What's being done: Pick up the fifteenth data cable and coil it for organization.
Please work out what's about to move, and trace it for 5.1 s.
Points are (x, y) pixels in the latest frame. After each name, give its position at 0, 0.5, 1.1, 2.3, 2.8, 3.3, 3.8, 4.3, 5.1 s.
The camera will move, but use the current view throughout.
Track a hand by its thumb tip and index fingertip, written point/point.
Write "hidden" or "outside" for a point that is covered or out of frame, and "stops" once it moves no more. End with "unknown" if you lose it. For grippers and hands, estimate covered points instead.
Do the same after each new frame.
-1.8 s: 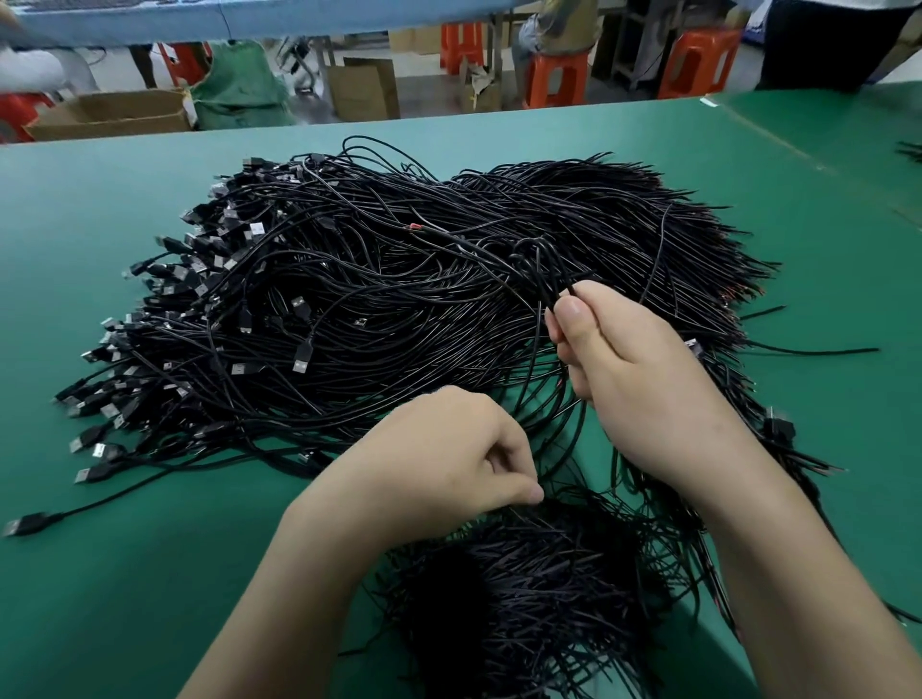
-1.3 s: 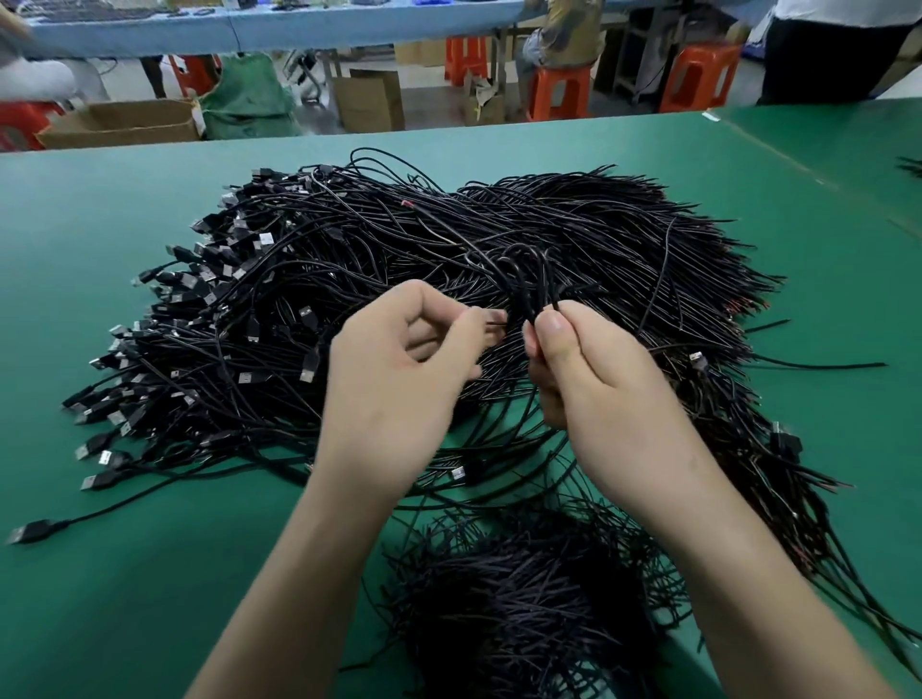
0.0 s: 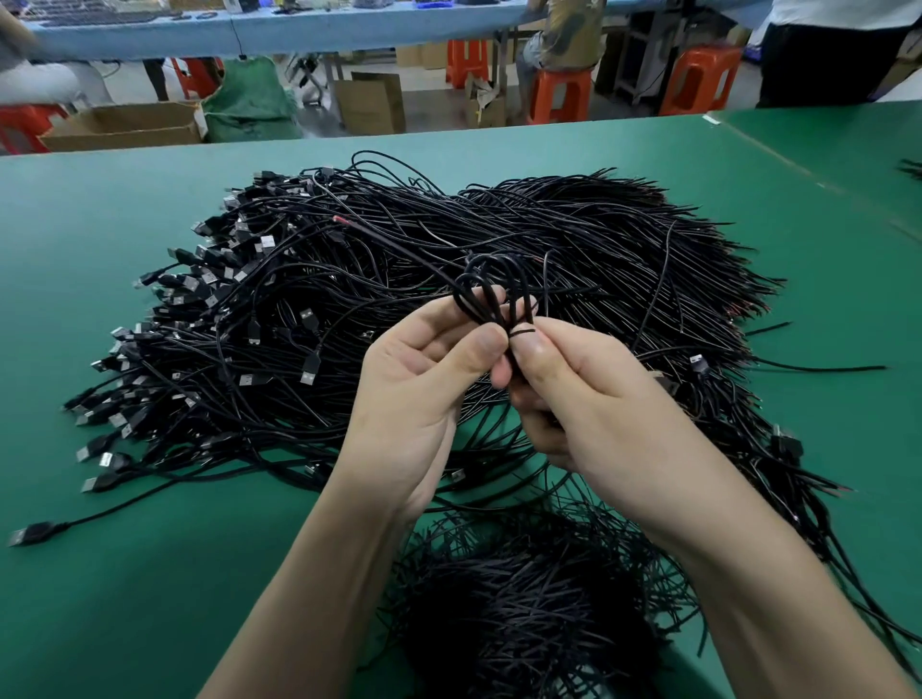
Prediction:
black USB data cable: (507, 324) (509, 343) (498, 329) (536, 334) (532, 334) (550, 352) (533, 340) (538, 357) (548, 358)
black twist tie: (520, 330) (527, 353) (514, 327) (545, 334) (534, 336) (534, 354) (539, 344) hidden hidden
left hand: (503, 344)/(511, 308) (524, 346)/(522, 316) (497, 331)/(502, 311) (530, 350)/(533, 305) (540, 369)/(507, 293) (509, 361)/(549, 333) (533, 361)/(539, 296) (508, 327)/(545, 340) (509, 361)/(545, 328)
right hand: (517, 327)/(500, 391) (518, 343)/(512, 412) (509, 349)/(493, 366) (549, 319)/(552, 333) (548, 312)/(560, 333) (543, 336)/(563, 338) (538, 325)/(551, 344) (538, 330)/(546, 342) (549, 359)/(556, 357)

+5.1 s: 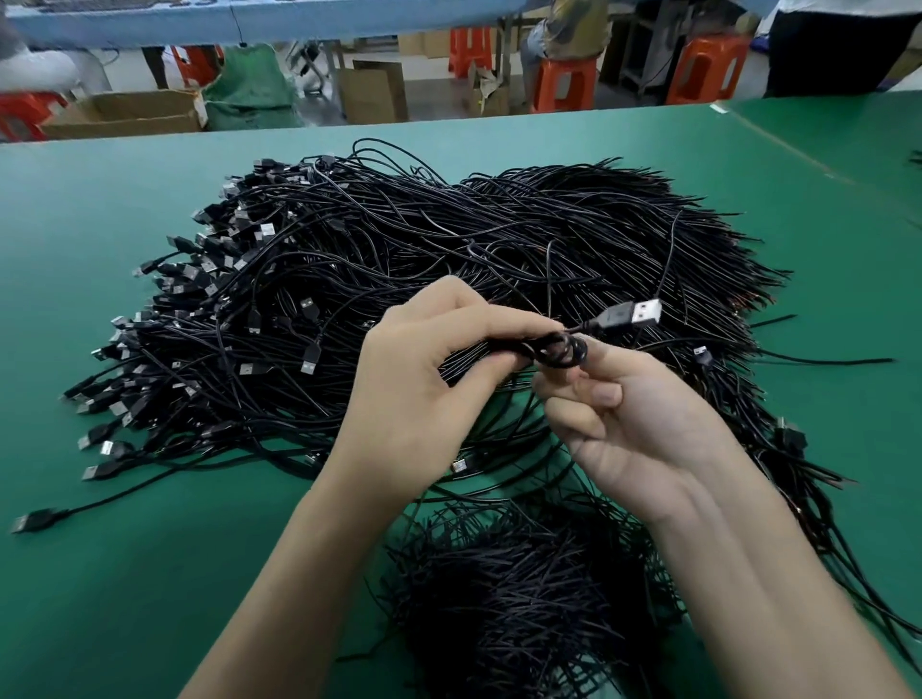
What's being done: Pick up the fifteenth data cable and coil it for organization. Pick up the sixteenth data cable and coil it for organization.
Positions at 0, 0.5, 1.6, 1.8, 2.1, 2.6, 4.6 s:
black USB data cable: (550, 347) (539, 314) (669, 386) (667, 389) hidden hidden hidden
black USB data cable: hidden hidden hidden hidden (478, 387) (499, 295) (535, 285)
left hand: (510, 351)/(548, 316) (532, 351)/(522, 303) (491, 456)/(491, 449) (470, 434)/(474, 410) (444, 386)/(455, 397) (418, 302)/(428, 311) (426, 291)/(476, 298)
right hand: (552, 348)/(558, 346) (569, 285)/(546, 322) (654, 399)/(677, 376) (644, 409)/(659, 371) (612, 360)/(643, 352) (540, 321)/(525, 382) (570, 303)/(600, 380)

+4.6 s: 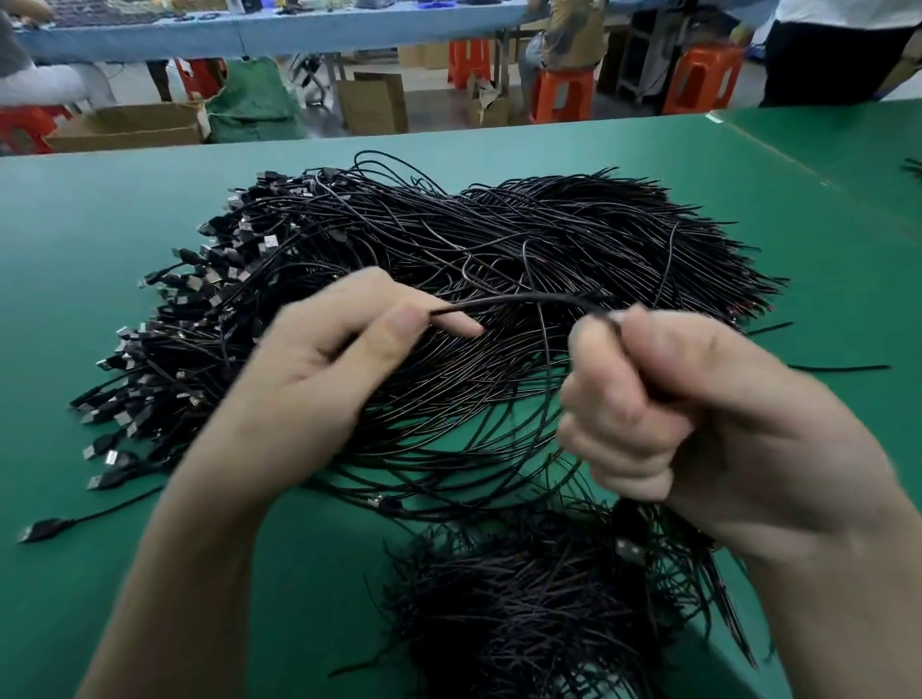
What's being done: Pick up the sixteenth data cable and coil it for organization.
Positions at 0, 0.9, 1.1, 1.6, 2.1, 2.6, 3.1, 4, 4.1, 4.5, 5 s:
black USB data cable: (533, 297) (528, 375) (544, 340) (669, 262) (540, 305) (558, 355) (535, 390) (488, 373) (498, 342) (486, 317) (492, 309)
left hand: (428, 303)/(476, 309) (454, 294)/(424, 348) (490, 314)/(519, 348) (578, 385)/(565, 430) (513, 313)/(560, 331) (529, 370)/(520, 383) (517, 356)/(534, 350) (471, 294)/(467, 334) (481, 290)/(487, 337) (515, 308)/(491, 389) (512, 311)/(534, 299)
right hand: (568, 314)/(597, 390) (542, 313)/(521, 453) (571, 342)/(557, 419) (628, 259)/(576, 264) (571, 297)/(552, 352) (546, 322)/(536, 375) (514, 396)/(467, 429) (485, 362)/(451, 417) (490, 343)/(489, 402) (495, 347)/(486, 334) (504, 350)/(521, 399)

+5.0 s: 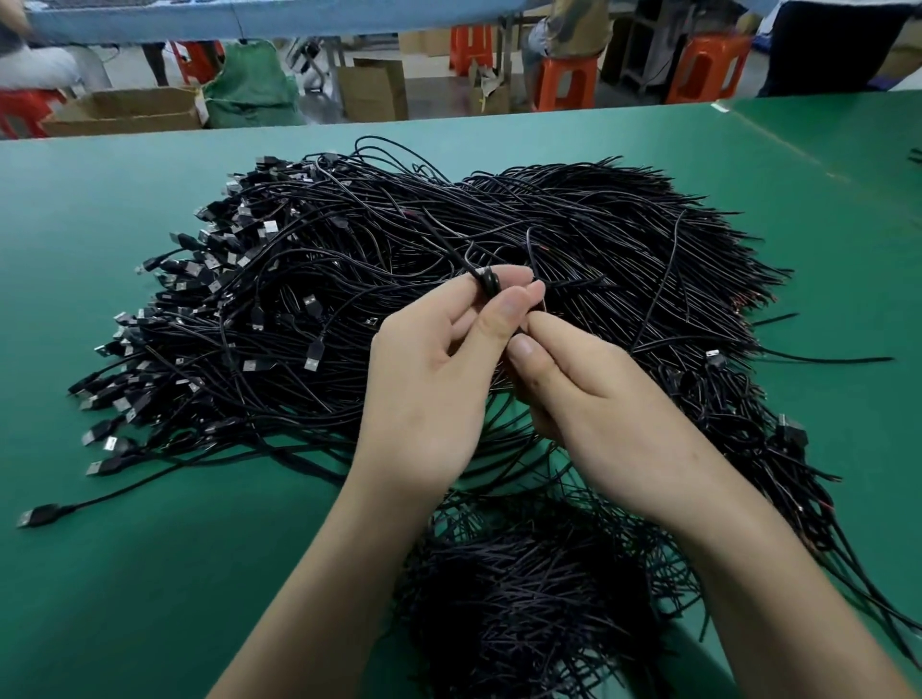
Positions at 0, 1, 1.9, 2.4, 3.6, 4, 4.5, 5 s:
black USB data cable: (497, 295) (561, 293) (522, 308) (519, 322) (534, 297) (549, 331) (551, 333) (585, 312)
black twist tie: hidden (493, 389) (512, 325) (541, 353) (548, 301) (551, 315) (554, 331) (572, 324)
left hand: (517, 297)/(539, 285) (458, 382)/(478, 391) (508, 307)/(518, 346) (517, 325)/(549, 317) (540, 311)/(552, 310) (528, 305)/(554, 314) (561, 357)/(559, 365) (546, 330)/(572, 307)
right hand: (509, 337)/(525, 386) (566, 303)/(578, 365) (522, 321)/(522, 381) (529, 336)/(530, 405) (560, 287)/(571, 309) (559, 297)/(569, 312) (557, 299)/(571, 318) (575, 307)/(591, 305)

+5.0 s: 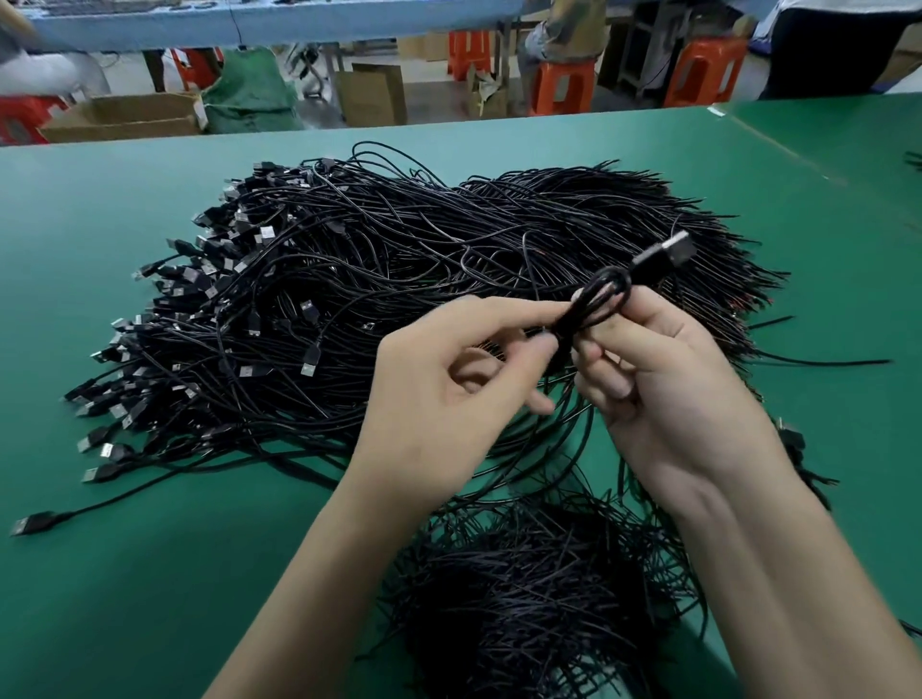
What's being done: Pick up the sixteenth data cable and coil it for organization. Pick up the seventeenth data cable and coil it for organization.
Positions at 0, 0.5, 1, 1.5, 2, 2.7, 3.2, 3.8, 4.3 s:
black USB data cable: (579, 317) (533, 336) (527, 346) (511, 340) (526, 325) (517, 331) (675, 366) (678, 393) (678, 393)
black twist tie: (566, 329) (545, 334) (535, 346) (536, 343) (541, 337) hidden hidden hidden hidden
black USB data cable: hidden hidden hidden hidden hidden hidden hidden (384, 327) (562, 412)
left hand: (540, 335)/(566, 312) (538, 362)/(509, 266) (517, 357)/(566, 309) (547, 374)/(507, 334) (545, 365)/(547, 299) (525, 358)/(523, 317) (351, 357)/(332, 327) (417, 344)/(392, 311) (539, 405)/(535, 413)
right hand: (569, 312)/(585, 310) (553, 316)/(566, 330) (545, 340)/(552, 332) (541, 312)/(554, 331) (550, 321)/(564, 330) (506, 327)/(506, 335) (658, 367)/(683, 348) (621, 302)/(618, 309) (520, 326)/(475, 386)

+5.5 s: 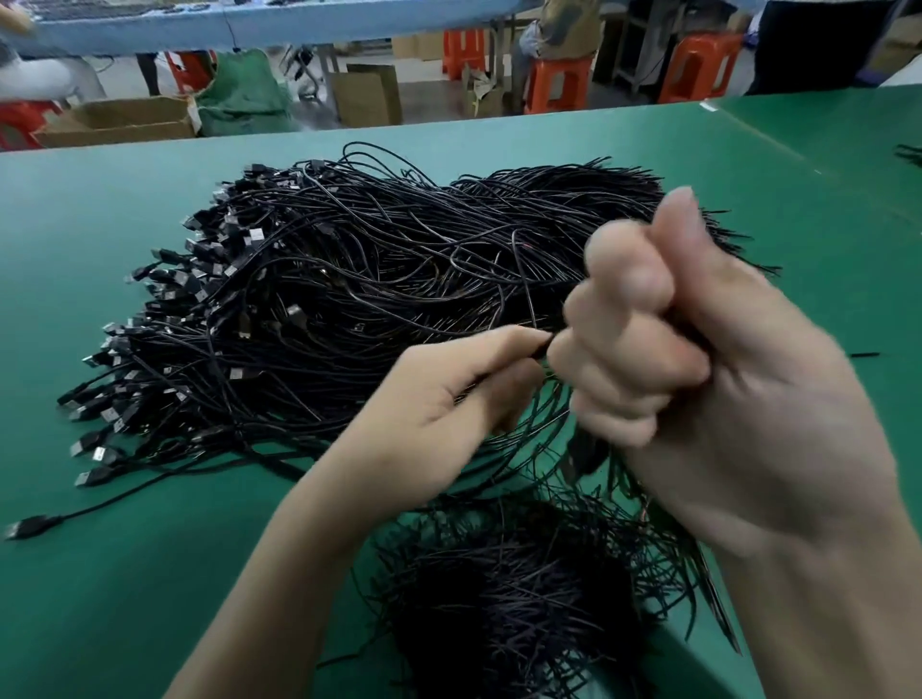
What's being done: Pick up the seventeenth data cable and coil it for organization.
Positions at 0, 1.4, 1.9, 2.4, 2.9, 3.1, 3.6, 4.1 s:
black USB data cable: (550, 349) (521, 441) (667, 308) (520, 433) (668, 249) (506, 374) (515, 380) (504, 375)
left hand: (545, 360)/(583, 380) (507, 353)/(457, 367) (565, 376)/(598, 396) (477, 311)/(468, 337) (530, 356)/(553, 382) (485, 347)/(479, 380) (495, 336)/(531, 314) (478, 313)/(486, 339)
right hand: (648, 199)/(616, 302) (508, 368)/(476, 523) (714, 193)/(629, 216) (483, 355)/(461, 488) (621, 238)/(568, 273) (494, 318)/(479, 424) (486, 383)/(459, 456) (484, 332)/(470, 367)

